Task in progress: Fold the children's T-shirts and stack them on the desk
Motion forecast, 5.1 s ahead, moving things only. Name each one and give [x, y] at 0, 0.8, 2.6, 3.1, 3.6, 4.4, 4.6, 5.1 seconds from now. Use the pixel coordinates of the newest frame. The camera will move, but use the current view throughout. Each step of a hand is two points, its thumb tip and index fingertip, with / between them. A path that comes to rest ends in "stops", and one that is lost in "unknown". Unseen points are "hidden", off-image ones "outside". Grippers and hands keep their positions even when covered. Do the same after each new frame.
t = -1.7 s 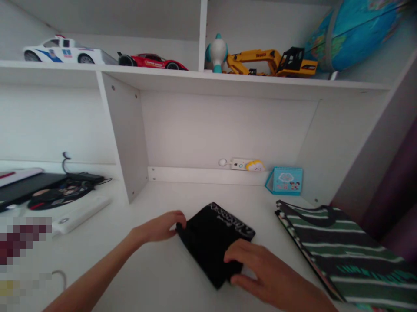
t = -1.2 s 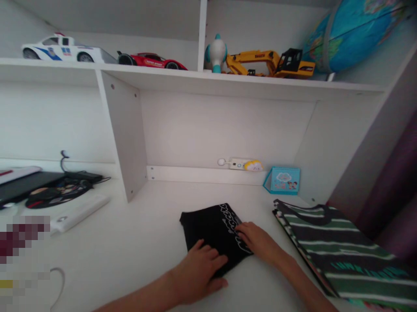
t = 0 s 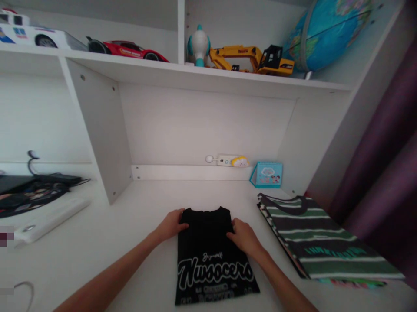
black T-shirt with white lettering: [212, 254] [233, 263] hidden hidden [266, 206] hidden hidden hidden
stack of folded T-shirts: [316, 236] [316, 236] [316, 236] [295, 228] [272, 219] [101, 222] [105, 220] [105, 220]
black T-shirt with colorful cartoon print: hidden hidden hidden hidden hidden [125, 209] [127, 209] [188, 245]
left hand: [186, 226]/[188, 213] [210, 236]/[210, 229] [280, 259]/[283, 256] [185, 247]/[188, 250] [157, 231]/[163, 225] [107, 218]/[103, 213] [108, 215]/[110, 215] [174, 239]/[180, 239]
right hand: [231, 234]/[233, 227] [247, 235]/[242, 222] unknown

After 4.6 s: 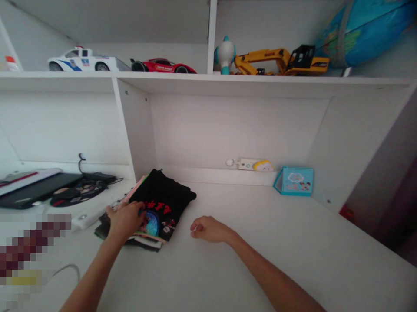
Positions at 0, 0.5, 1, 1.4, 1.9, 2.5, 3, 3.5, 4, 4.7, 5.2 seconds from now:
stack of folded T-shirts: [145, 217] [145, 217] [145, 217] [146, 212] [140, 236] [140, 216] [137, 216] [133, 216] [141, 213] stops
black T-shirt with colorful cartoon print: [158, 206] [217, 245] [218, 256] [239, 244] [236, 249] [235, 250] [234, 250] [236, 241] [240, 185] [265, 217] [267, 224]
left hand: [144, 210]/[144, 210] [204, 238]/[209, 239] [190, 225]/[189, 227] [162, 204]/[159, 207] [123, 244]/[128, 242] [116, 207]/[115, 204] unknown
right hand: [192, 237]/[191, 235] [220, 224]/[210, 217] [229, 231]/[225, 231] [246, 215]/[245, 219] [244, 218]/[244, 222] [242, 219]/[242, 223] [242, 219]/[243, 222] [242, 203]/[241, 205] [275, 143]/[277, 140] [287, 158]/[274, 148] [313, 193]/[281, 179]

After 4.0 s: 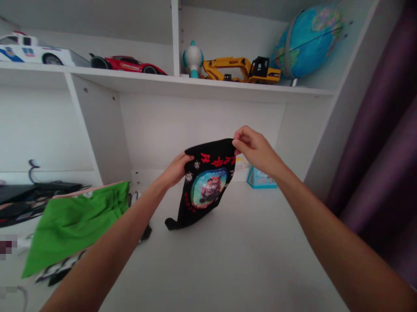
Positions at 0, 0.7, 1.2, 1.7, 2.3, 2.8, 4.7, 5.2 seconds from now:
black T-shirt with colorful cartoon print: [206, 184] [222, 212] [222, 217] [219, 222] [216, 239] [216, 235] [223, 248] [218, 241]
left hand: [196, 158]/[199, 153] [190, 149]/[197, 132] [182, 154]/[186, 149] [186, 155]/[188, 146] [196, 234]/[197, 233] [224, 301]/[243, 287] [225, 214]/[231, 206] [181, 209]/[182, 202]
right hand: [232, 144]/[234, 141] [238, 157]/[230, 149] [257, 186]/[236, 176] [247, 164]/[241, 155] [246, 253]/[244, 265] [209, 226]/[202, 215] [211, 276]/[199, 278] [231, 212]/[227, 210]

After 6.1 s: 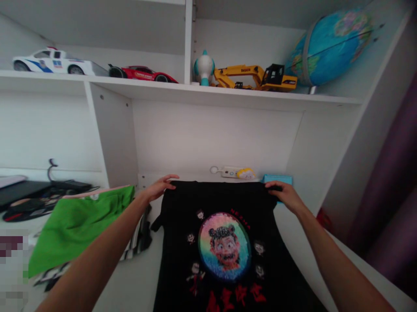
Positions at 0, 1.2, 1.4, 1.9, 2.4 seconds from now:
black T-shirt with colorful cartoon print: [224, 248] [225, 252] [232, 223] [245, 174] [228, 244]
left hand: [175, 190]/[179, 179] [205, 220]/[213, 216] [190, 217]/[198, 214] [193, 186]/[193, 187] [179, 139]/[177, 143]
right hand: [270, 191]/[265, 185] [202, 280]/[191, 283] [230, 186]/[225, 181] [345, 61]/[347, 44] [303, 132]/[308, 136]

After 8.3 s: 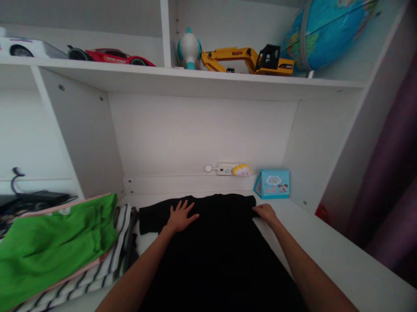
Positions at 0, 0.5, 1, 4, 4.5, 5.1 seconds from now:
black T-shirt with colorful cartoon print: [218, 253] [217, 250] [229, 267] stops
left hand: [198, 216]/[194, 204] [198, 216]/[194, 204] [198, 217]/[194, 203] [208, 215]/[201, 204] [200, 205]/[191, 198] [206, 229]/[208, 219]
right hand: [251, 205]/[254, 210] [252, 196]/[251, 190] [232, 212]/[237, 204] unknown

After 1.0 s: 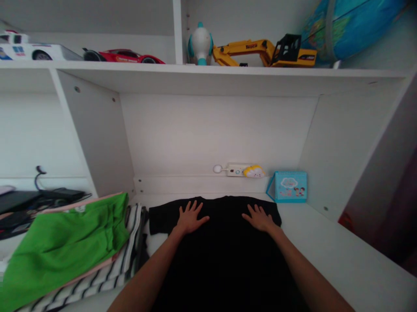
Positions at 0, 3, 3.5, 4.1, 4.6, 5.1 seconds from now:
black T-shirt with colorful cartoon print: [227, 255] [227, 255] [227, 255] [227, 255] [239, 265] [242, 266]
left hand: [209, 218]/[203, 204] [218, 216]/[211, 204] [210, 206]/[201, 198] [218, 231]/[219, 220] stops

